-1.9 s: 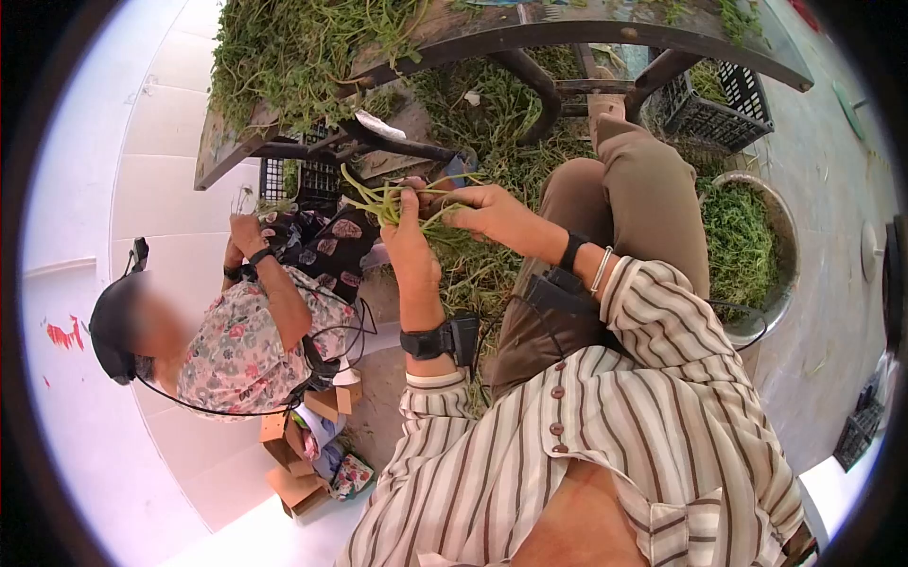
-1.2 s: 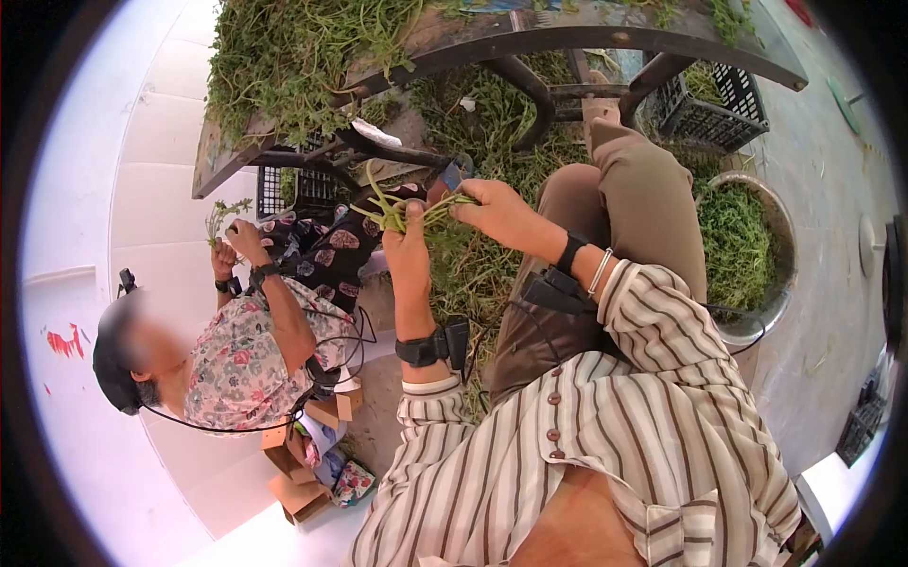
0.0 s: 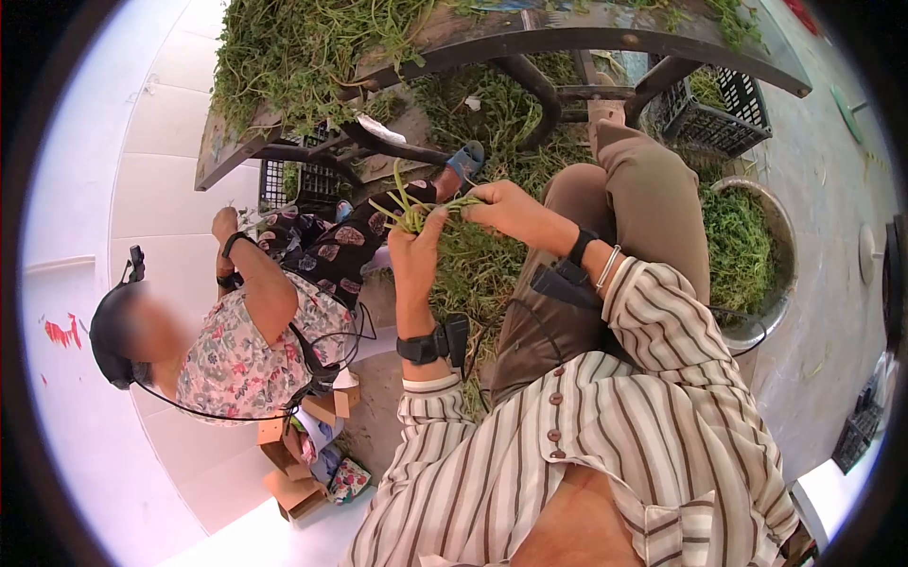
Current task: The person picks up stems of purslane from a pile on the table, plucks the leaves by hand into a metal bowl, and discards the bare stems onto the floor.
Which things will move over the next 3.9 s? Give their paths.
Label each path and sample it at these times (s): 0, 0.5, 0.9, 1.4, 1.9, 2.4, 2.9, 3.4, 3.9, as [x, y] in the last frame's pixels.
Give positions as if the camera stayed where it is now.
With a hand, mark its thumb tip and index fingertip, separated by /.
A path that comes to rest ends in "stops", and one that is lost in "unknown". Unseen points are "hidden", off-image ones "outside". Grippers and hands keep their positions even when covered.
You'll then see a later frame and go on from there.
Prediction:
bunch of green purslane stems: [414, 217] [435, 215] [450, 214] [377, 231] [393, 229] [406, 223] [398, 228] [391, 230] [378, 255]
handful of leafy purslane sprigs: hidden hidden hidden [503, 171] [477, 200] [469, 212] [480, 192] stops
left hand: [442, 210]/[438, 220] [459, 216]/[450, 224] [469, 216]/[458, 219] [397, 214]/[398, 220] [405, 210]/[410, 217] [421, 204]/[425, 208] [411, 211]/[417, 211] [400, 212]/[405, 213] [384, 240]/[387, 239]
right hand: [466, 214]/[468, 222] [475, 209]/[479, 213] [478, 211]/[484, 207] [500, 168]/[497, 171] [470, 203]/[468, 209] [463, 224]/[454, 218] [479, 199]/[468, 200] [482, 190]/[467, 190] [476, 194]/[469, 200]

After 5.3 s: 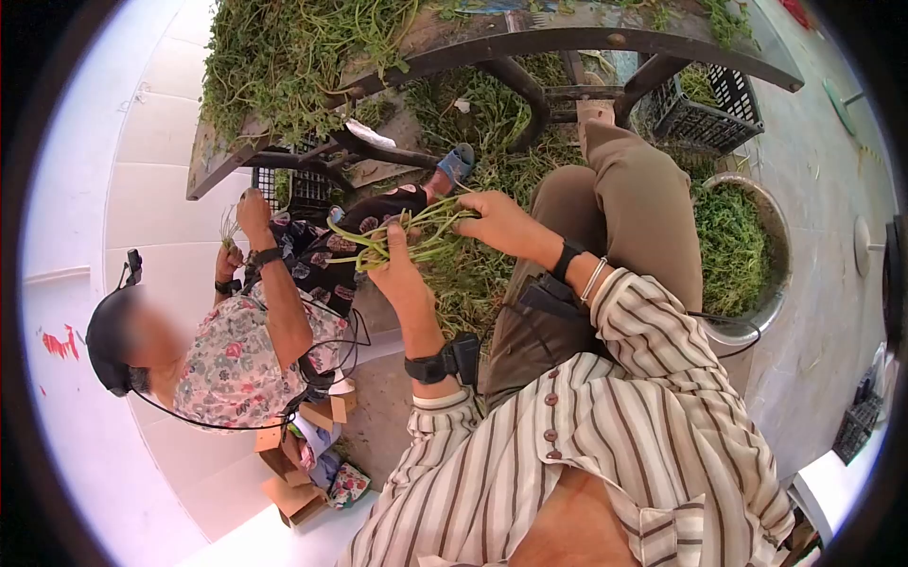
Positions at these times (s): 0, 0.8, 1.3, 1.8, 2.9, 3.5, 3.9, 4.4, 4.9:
bunch of green purslane stems: [390, 241] [392, 238] [369, 249] [376, 246] [369, 247] [369, 251] [370, 248] [367, 248] [373, 241]
handful of leafy purslane sprigs: [465, 215] [472, 208] [484, 177] [484, 180] [480, 182] [458, 218] [459, 233] [459, 233] [478, 195]
left hand: [394, 227]/[393, 224] [399, 226]/[399, 220] [370, 234]/[372, 232] [379, 230]/[387, 228] [370, 233]/[376, 228] [366, 234]/[374, 230] [369, 232]/[376, 230] [362, 234]/[372, 231] [369, 227]/[378, 224]
right hand: [459, 229]/[452, 213] [472, 210]/[475, 204] [483, 172]/[478, 179] [482, 175]/[473, 188] [475, 180]/[471, 191] [459, 226]/[445, 217] [459, 245]/[450, 228] [461, 242]/[457, 233] [476, 198]/[474, 208]

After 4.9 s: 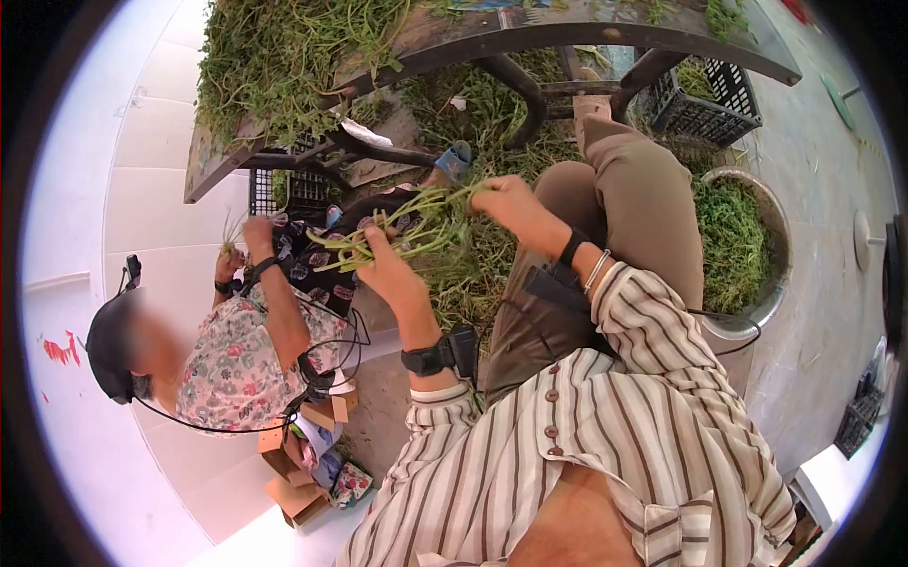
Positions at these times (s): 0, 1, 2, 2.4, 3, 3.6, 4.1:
bunch of green purslane stems: [370, 242] [391, 237] [359, 251] [359, 252] [374, 252] [378, 270] [407, 281]
handful of leafy purslane sprigs: [475, 194] [447, 226] [493, 170] [483, 183] [459, 239] [499, 196] [497, 262]
left hand: [366, 228]/[375, 225] [389, 220]/[393, 217] [348, 241]/[363, 244] [346, 242]/[359, 242] [361, 241]/[372, 240] [361, 263]/[373, 265] [393, 271]/[404, 273]
right hand: [473, 197]/[471, 207] [454, 236]/[432, 220] [491, 169]/[489, 178] [478, 175]/[471, 179] [457, 248]/[445, 233] [491, 201]/[485, 203] [508, 267]/[487, 254]

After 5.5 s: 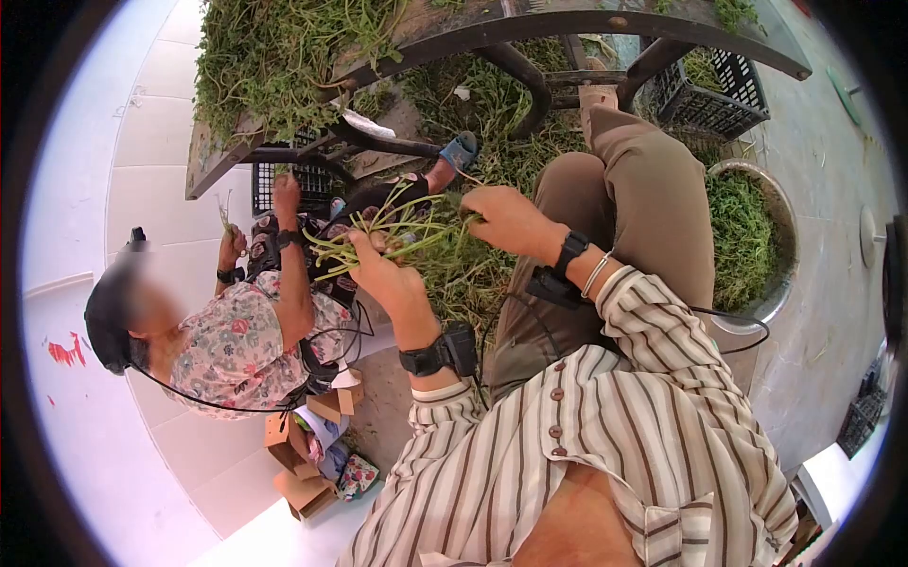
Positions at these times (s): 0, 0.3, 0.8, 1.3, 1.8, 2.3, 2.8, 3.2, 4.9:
bunch of green purslane stems: [369, 241] [358, 242] [370, 237] [358, 243] [356, 245] [351, 248] [371, 237] [343, 253] [361, 227]
handful of leafy purslane sprigs: [470, 220] [480, 169] [464, 213] [484, 164] [470, 221] [469, 225] [485, 186] [494, 163] [759, 168]
left hand: [352, 230]/[362, 234] [339, 233]/[350, 235] [356, 227]/[366, 230] [340, 234]/[352, 238] [338, 236]/[349, 240] [326, 240]/[342, 244] [346, 229]/[363, 231] [313, 248]/[334, 251] [328, 231]/[346, 229]
right hand: [471, 222]/[463, 210] [482, 173]/[480, 173] [461, 216]/[448, 202] [483, 173]/[480, 175] [477, 223]/[453, 206] [475, 229]/[461, 216] [481, 191]/[485, 202] [492, 167]/[491, 178] [773, 141]/[772, 124]

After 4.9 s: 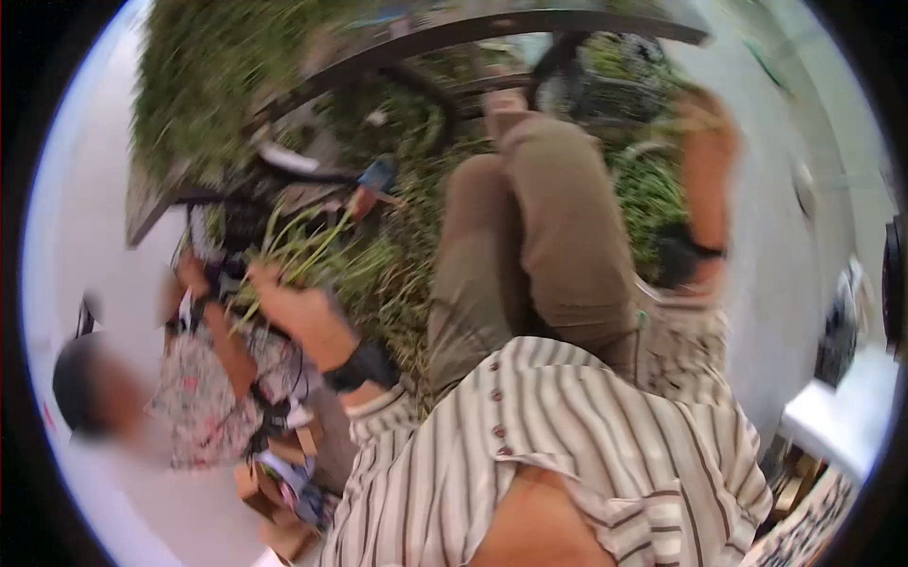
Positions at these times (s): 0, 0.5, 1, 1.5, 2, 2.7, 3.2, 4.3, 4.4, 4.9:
bunch of green purslane stems: [287, 259] [289, 261] [275, 261] [293, 245] [294, 243] [338, 176] [340, 177] [377, 144] [422, 96] [674, 196]
single thin purslane stem: hidden hidden hidden hidden hidden [295, 256] [302, 254] [294, 283] [294, 281] [305, 275]
left hand: [256, 268]/[273, 263] [258, 254]/[273, 257] [264, 247]/[278, 246] [283, 230]/[297, 233] [293, 227]/[304, 235] [320, 242]/[324, 239] [325, 235]/[333, 234] [312, 264]/[319, 254] [310, 265]/[317, 254] [319, 257]/[328, 249]
right hand: [672, 111]/[671, 96] [626, 123]/[618, 105] [337, 257]/[324, 240] [342, 220]/[342, 209] [340, 214]/[330, 175] [372, 192]/[382, 192] [374, 195]/[386, 203] [413, 167]/[426, 173] [456, 136]/[460, 143] [665, 201]/[661, 206]

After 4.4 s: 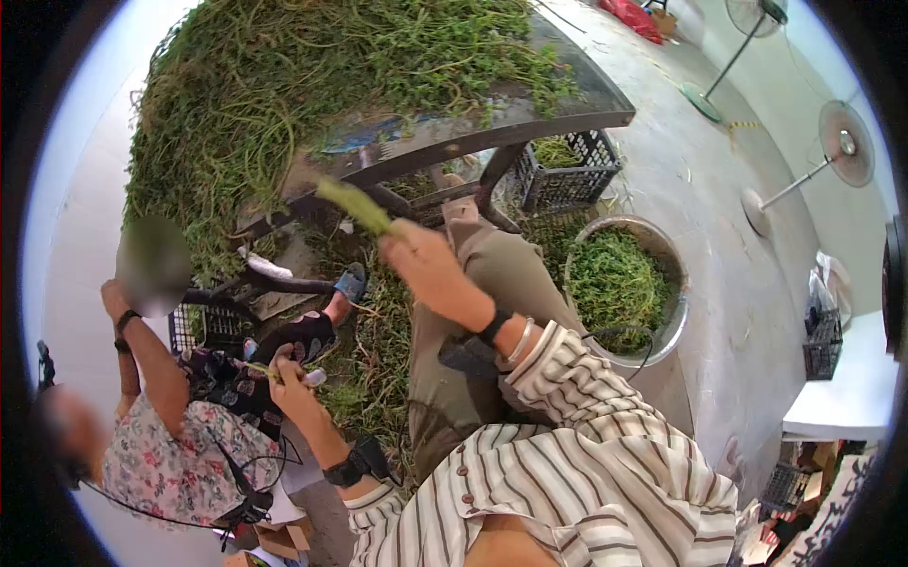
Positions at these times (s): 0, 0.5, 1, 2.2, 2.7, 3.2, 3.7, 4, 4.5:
bunch of green purslane stems: [360, 208] [622, 263] hidden hidden hidden hidden hidden hidden hidden
single thin purslane stem: [267, 371] [276, 367] [268, 372] [277, 346] [279, 335] [266, 338] [266, 341] [265, 340] [271, 330]
left hand: [281, 358]/[287, 350] [288, 351]/[296, 345] [272, 353]/[283, 337] [271, 332]/[289, 318] [278, 324]/[299, 323] [261, 326]/[280, 326] [255, 331]/[274, 329] [253, 330]/[272, 327] [261, 320]/[283, 318]
right hand: [389, 240]/[395, 247] [615, 271]/[611, 277] [592, 159]/[585, 162] [325, 339]/[317, 338] [325, 327]/[319, 321] [329, 294]/[327, 294] [319, 330]/[316, 321] [318, 332]/[318, 325] [322, 308]/[324, 305]

